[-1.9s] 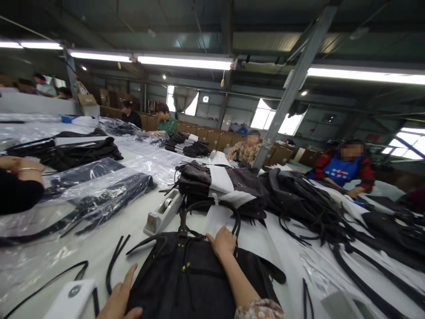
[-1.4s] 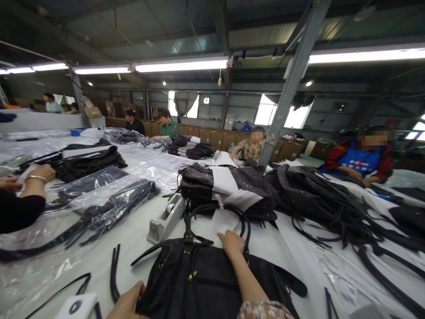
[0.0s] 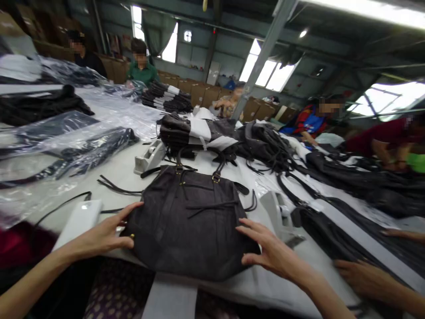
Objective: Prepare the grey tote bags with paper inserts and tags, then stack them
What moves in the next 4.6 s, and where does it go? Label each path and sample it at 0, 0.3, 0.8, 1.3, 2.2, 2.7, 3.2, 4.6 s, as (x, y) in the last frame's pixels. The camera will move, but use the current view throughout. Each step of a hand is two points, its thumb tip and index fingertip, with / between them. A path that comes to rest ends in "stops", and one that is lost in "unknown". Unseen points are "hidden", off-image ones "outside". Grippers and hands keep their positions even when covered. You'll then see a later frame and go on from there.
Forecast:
dark grey tote bag: (189, 222) (193, 225) (197, 214) (199, 223) (202, 216) (201, 213) (201, 205) (201, 216)
left hand: (136, 234)/(144, 202) (145, 236)/(149, 207) (143, 203)/(138, 205) (171, 280)/(184, 234) (173, 227)/(170, 212) (163, 228)/(163, 214) (150, 214)/(149, 213) unknown
right hand: (243, 259)/(237, 227) (243, 275)/(238, 241) (255, 245)/(264, 246) (237, 293)/(233, 248) (231, 247)/(239, 233) (218, 235)/(226, 228) (216, 227)/(223, 222) (221, 241)/(215, 243)

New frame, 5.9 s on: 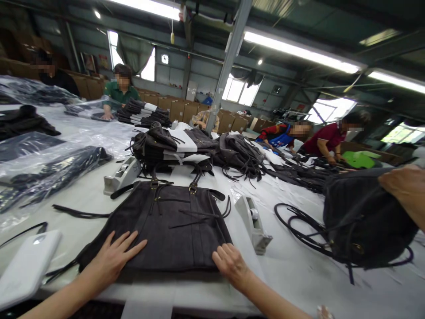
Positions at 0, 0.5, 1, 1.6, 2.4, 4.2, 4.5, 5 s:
dark grey tote bag: (169, 227) (169, 223) (168, 226) (166, 223) (168, 225) (164, 216) (167, 208) (169, 214)
left hand: (113, 255)/(146, 239) (113, 250)/(143, 235) (96, 253)/(127, 236) (114, 259)/(125, 235) (170, 197)/(166, 189) (211, 231)/(207, 235) (209, 227)/(215, 225) (209, 266)/(214, 272)
right hand: (222, 249)/(220, 258) (210, 257)/(204, 240) (214, 257)/(201, 239) (196, 239)/(198, 240) (180, 259)/(179, 234) (189, 254)/(188, 231) (226, 241)/(226, 228) (225, 249)/(227, 237)

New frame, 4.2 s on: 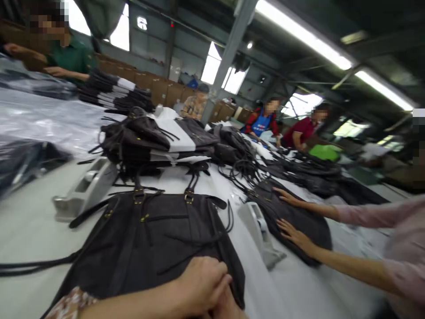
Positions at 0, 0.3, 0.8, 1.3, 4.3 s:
dark grey tote bag: (156, 253) (163, 252) (164, 251) (177, 241) (164, 220)
left hand: (229, 280)/(222, 283) (223, 270)/(230, 264) outside (243, 261)/(231, 267) unknown
right hand: (194, 305)/(192, 270) (254, 300)/(251, 280) (243, 294)/(243, 274) (249, 294)/(242, 284) (211, 213)/(207, 206)

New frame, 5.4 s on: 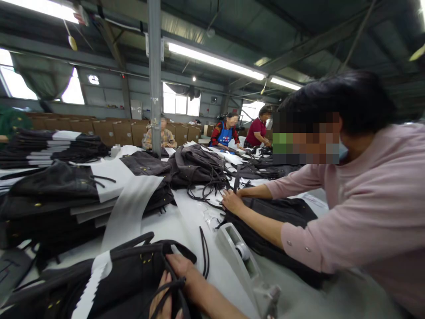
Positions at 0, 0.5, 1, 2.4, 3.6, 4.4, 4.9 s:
dark grey tote bag: (110, 292) (131, 265) (91, 318) outside hidden hidden outside
right hand: (167, 270)/(162, 264) (173, 266)/(166, 261) (169, 244)/(168, 253) outside (127, 241)/(142, 193) outside/(16, 296) outside

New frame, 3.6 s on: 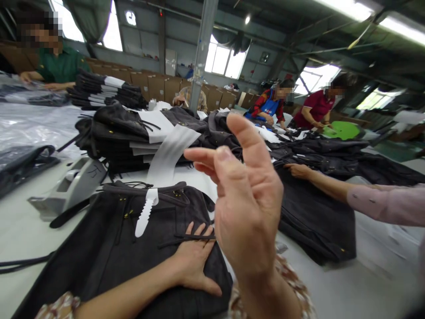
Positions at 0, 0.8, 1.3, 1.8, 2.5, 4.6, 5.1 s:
dark grey tote bag: hidden hidden (107, 243) (101, 236) (125, 232) (155, 201) (151, 206)
right hand: (222, 153)/(227, 123) (125, 186)/(129, 177) (72, 220)/(85, 224) (71, 234)/(80, 240) (77, 235)/(83, 240) unknown

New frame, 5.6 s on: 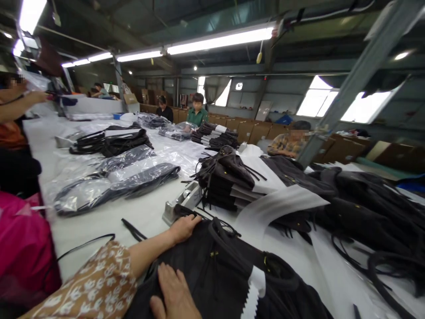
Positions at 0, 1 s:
dark grey tote bag: (222, 288) (201, 262)
left hand: (194, 225)/(200, 221) (157, 259)/(155, 265)

